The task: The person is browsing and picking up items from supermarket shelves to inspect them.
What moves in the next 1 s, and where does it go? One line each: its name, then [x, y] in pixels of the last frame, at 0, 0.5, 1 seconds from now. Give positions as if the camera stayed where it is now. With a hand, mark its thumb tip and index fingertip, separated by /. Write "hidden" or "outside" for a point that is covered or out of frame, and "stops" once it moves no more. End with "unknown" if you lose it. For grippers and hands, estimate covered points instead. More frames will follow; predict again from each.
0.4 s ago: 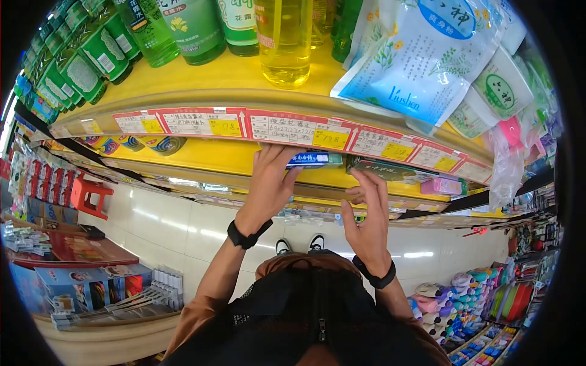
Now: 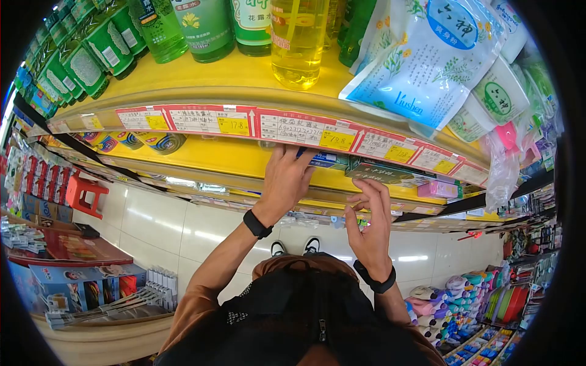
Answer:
left hand: [308, 163]/[315, 145] [305, 138]/[312, 127] [304, 200]/[310, 180]

